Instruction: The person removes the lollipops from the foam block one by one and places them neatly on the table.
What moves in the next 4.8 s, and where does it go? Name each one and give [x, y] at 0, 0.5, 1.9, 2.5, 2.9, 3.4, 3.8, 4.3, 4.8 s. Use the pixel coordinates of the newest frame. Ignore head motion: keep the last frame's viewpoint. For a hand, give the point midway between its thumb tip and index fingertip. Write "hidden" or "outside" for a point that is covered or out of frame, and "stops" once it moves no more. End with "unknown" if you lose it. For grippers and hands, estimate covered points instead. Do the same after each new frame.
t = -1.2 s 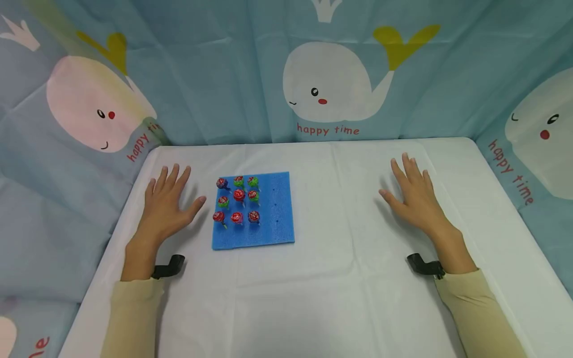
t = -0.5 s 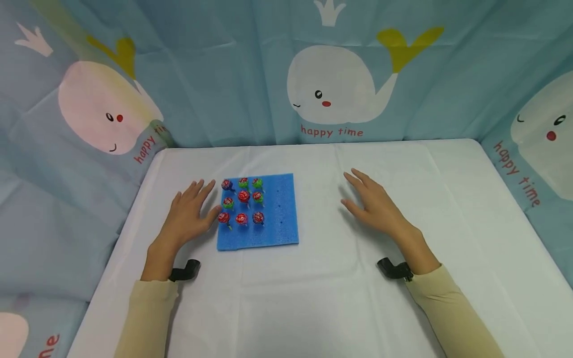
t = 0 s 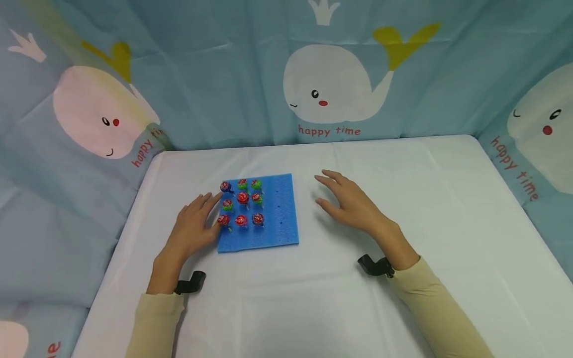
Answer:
purple lollipop: [258, 220] [258, 220] [258, 218] [258, 218] [258, 219] [258, 218] [263, 210] [280, 199] [299, 195]
right hand: [312, 190] [272, 205] [247, 224] [247, 222] [247, 225] [248, 223] [254, 216] [271, 203] [291, 198]

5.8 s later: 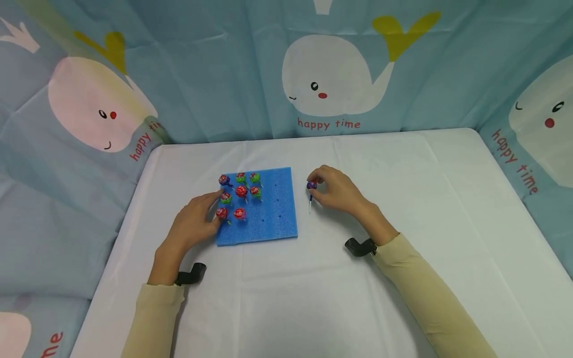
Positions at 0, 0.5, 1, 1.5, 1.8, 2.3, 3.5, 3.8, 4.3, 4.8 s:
right hand: [304, 188] [299, 189] [296, 190] [293, 188] [288, 188] [262, 189] [244, 197] [244, 197] [244, 196] [245, 190]

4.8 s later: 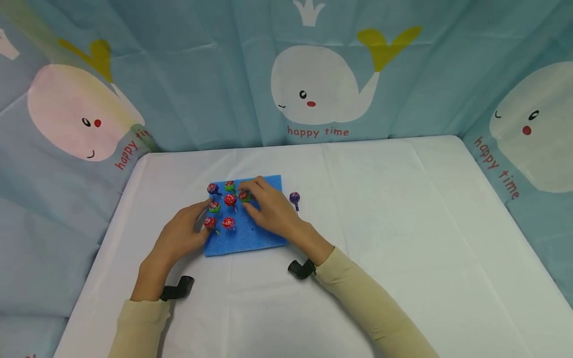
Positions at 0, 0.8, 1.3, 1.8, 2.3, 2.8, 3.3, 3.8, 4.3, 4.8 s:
green lollipop: [244, 196] [271, 190] [296, 187] [303, 189] [303, 191] [304, 192] stops
right hand: [234, 199] [263, 193] [289, 190] [296, 191] [296, 193] [296, 194] [296, 196] [297, 194] [288, 192] [276, 195]

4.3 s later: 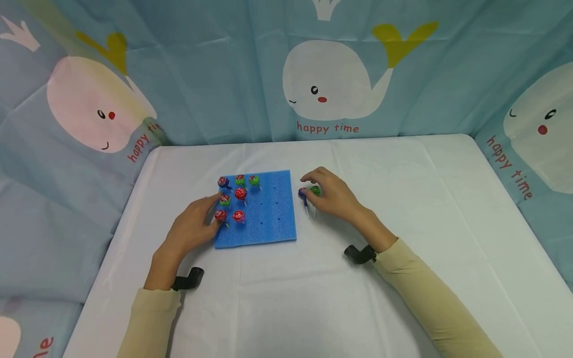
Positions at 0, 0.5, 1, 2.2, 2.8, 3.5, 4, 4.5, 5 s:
green lollipop: [254, 181] [254, 181] [254, 181] [254, 180] [254, 181] [254, 181] [254, 178] [259, 179] [271, 180]
right hand: [298, 187] [285, 190] [274, 187] [244, 184] [244, 185] [246, 184] [244, 181] [250, 181] [263, 182]

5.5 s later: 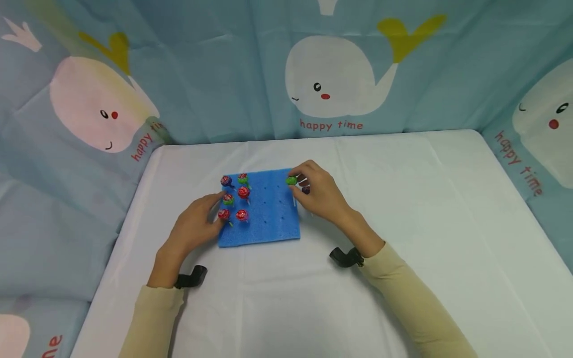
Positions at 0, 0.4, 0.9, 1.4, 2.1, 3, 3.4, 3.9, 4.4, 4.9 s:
green lollipop: [292, 181] [304, 183] [321, 184] [327, 185] stops
right hand: [284, 183] [297, 185] [316, 186] [321, 187] [320, 188] [318, 186] [314, 183] [308, 184] [295, 189] [277, 197]

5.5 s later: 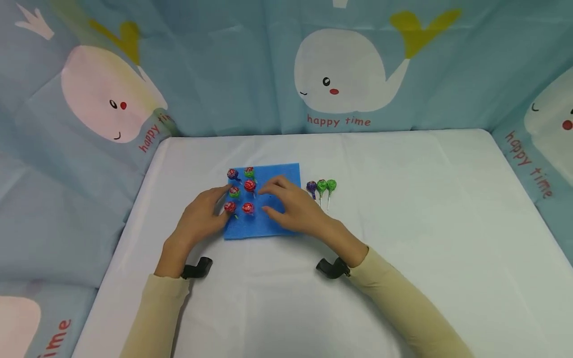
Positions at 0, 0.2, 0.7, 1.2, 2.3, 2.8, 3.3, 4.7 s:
pink-red lollipop: [248, 208] [248, 208] [246, 209] [246, 212] [247, 206] [247, 204] [260, 198] [316, 185]
right hand: [254, 204] [246, 209] [235, 213] [234, 215] [236, 209] [236, 206] [249, 202] [309, 187]

